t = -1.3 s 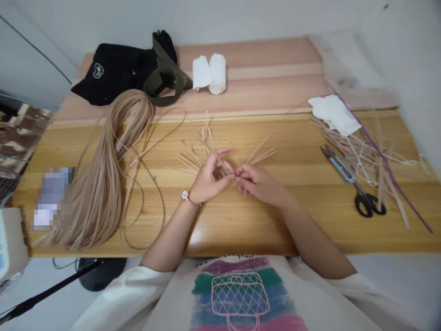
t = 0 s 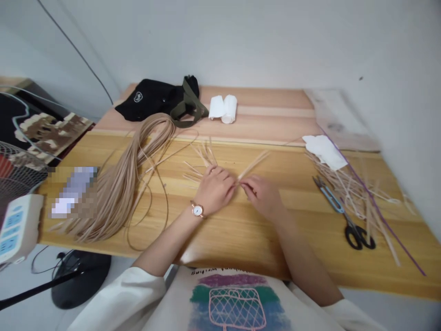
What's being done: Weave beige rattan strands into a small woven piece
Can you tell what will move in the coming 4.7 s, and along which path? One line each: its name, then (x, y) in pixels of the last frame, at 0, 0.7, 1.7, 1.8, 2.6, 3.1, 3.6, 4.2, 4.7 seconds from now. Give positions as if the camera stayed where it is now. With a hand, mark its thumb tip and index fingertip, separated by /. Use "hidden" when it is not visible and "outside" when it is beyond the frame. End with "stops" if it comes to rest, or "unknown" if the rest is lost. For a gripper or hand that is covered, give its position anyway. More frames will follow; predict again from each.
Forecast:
small woven beige rattan piece: (229, 184) (227, 193) (229, 196) (230, 196) (232, 190) (234, 190) (236, 188) (236, 184) (236, 193)
left hand: (236, 186)/(233, 187) (240, 184)/(235, 185) (238, 190)/(237, 184) (239, 189)/(237, 186) (243, 197)/(245, 196) (245, 201)/(250, 203) (243, 193)/(248, 195) (240, 183)/(241, 186) (247, 198)/(245, 198)
right hand: (242, 185)/(238, 185) (242, 176)/(237, 176) (240, 193)/(239, 200) (241, 195)/(241, 204) (251, 202)/(243, 204) (247, 201)/(242, 201) (243, 191)/(240, 190) (240, 186)/(242, 186) (240, 180)/(244, 180)

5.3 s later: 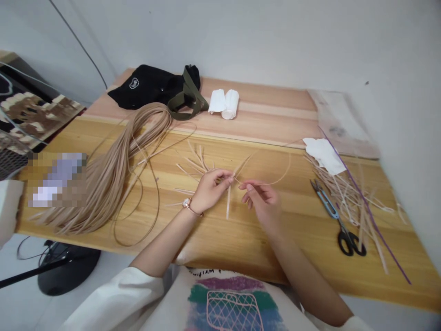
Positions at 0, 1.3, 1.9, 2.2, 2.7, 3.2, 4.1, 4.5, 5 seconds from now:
small woven beige rattan piece: (225, 183) (223, 187) (221, 190) (224, 189) (225, 194) (225, 196) (224, 193) (223, 189) (226, 193)
left hand: (234, 180)/(234, 177) (235, 188)/(232, 186) (232, 189)/(229, 187) (235, 190)/(232, 189) (235, 198)/(234, 197) (234, 199)/(232, 200) (231, 194)/(232, 195) (233, 191)/(233, 191) (238, 196)/(235, 198)
right hand: (244, 186)/(243, 185) (238, 192)/(235, 193) (239, 207)/(232, 206) (238, 193)/(240, 187) (235, 199)/(235, 191) (234, 199)/(234, 200) (242, 185)/(230, 180) (235, 183)/(230, 181) (236, 185)/(229, 186)

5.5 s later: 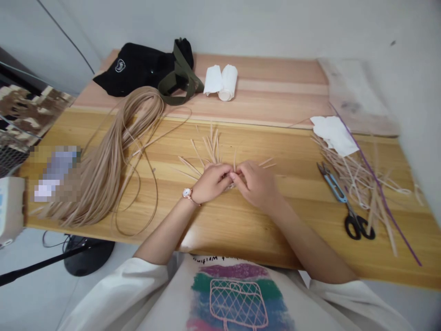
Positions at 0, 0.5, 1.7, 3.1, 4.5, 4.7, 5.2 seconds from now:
small woven beige rattan piece: (229, 184) (228, 190) (229, 188) (223, 201) (219, 208) (222, 206) (220, 201)
left hand: (235, 175)/(229, 182) (238, 181)/(230, 186) (245, 168)/(242, 162) (235, 175)/(231, 184) (234, 184)/(231, 190) (237, 184)/(233, 190) (233, 179)/(230, 182)
right hand: (233, 173)/(238, 175) (241, 190)/(235, 194) (246, 182)/(252, 185) (234, 184)/(235, 188) (236, 197)/(240, 201) (234, 196)/(243, 201) (240, 188)/(237, 191)

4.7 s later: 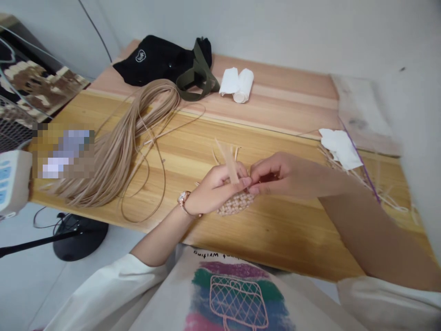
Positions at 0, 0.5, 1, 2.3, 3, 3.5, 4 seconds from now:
small woven beige rattan piece: (235, 200) (234, 195) (233, 196) (249, 190) (270, 179) (255, 176) (268, 166)
left hand: (253, 180)/(247, 187) (249, 176)/(244, 178) (256, 189)/(252, 186) (261, 182)/(259, 178) (272, 169)/(265, 162) (245, 156)/(241, 153) (246, 167)/(243, 162)
right hand: (249, 192)/(255, 198) (256, 184)/(251, 188) (254, 182)/(263, 190) (311, 142)/(295, 149) (284, 170)/(275, 162) (305, 160)/(297, 154) (275, 178)/(288, 160)

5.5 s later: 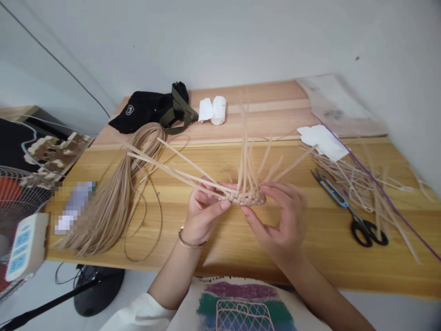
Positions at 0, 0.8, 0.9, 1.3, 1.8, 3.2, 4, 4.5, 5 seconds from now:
small woven beige rattan piece: (245, 197) (236, 189) (233, 193) (239, 213) (265, 216) (244, 201) (245, 203) (248, 209) (254, 211)
left hand: (233, 203)/(220, 192) (224, 185)/(218, 175) (222, 184)/(218, 173) (238, 193)/(245, 181) (237, 205)/(251, 179) (241, 192)/(234, 183) (240, 190)/(237, 185) (244, 195)/(239, 190) (246, 199)/(243, 196)
right hand: (247, 205)/(259, 191) (248, 197)/(250, 190) (252, 193)/(248, 188) (233, 155)/(227, 156) (245, 158)/(235, 164) (247, 185)/(244, 185) (242, 196)/(239, 190) (240, 197)/(249, 197) (238, 185)/(233, 182)

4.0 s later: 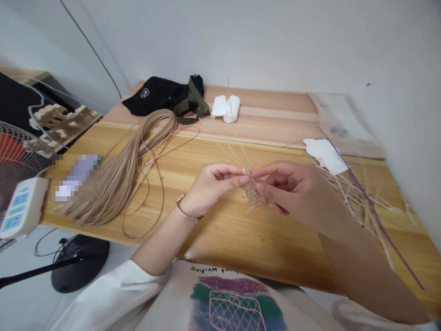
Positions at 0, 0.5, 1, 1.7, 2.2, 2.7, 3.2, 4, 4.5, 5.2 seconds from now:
small woven beige rattan piece: (255, 193) (256, 199) (262, 201) (260, 221) (262, 214) (259, 209) (234, 197) (222, 177) (220, 182) (223, 183)
left hand: (252, 181)/(249, 176) (255, 185)/(249, 181) (257, 189)/(252, 187) (261, 212)/(262, 207) (261, 208)/(262, 203) (254, 195)/(257, 191) (229, 183)/(229, 185) (215, 172)/(215, 172) (217, 176)/(218, 172) (221, 181)/(222, 183)
right hand: (254, 186)/(250, 181) (251, 187)/(258, 189) (250, 176)/(244, 173) (246, 189)/(246, 185) (241, 186)/(242, 180) (238, 178)/(238, 178) (221, 172)/(216, 170) (218, 166)/(218, 169) (221, 182)/(218, 178) (220, 181)/(224, 188)

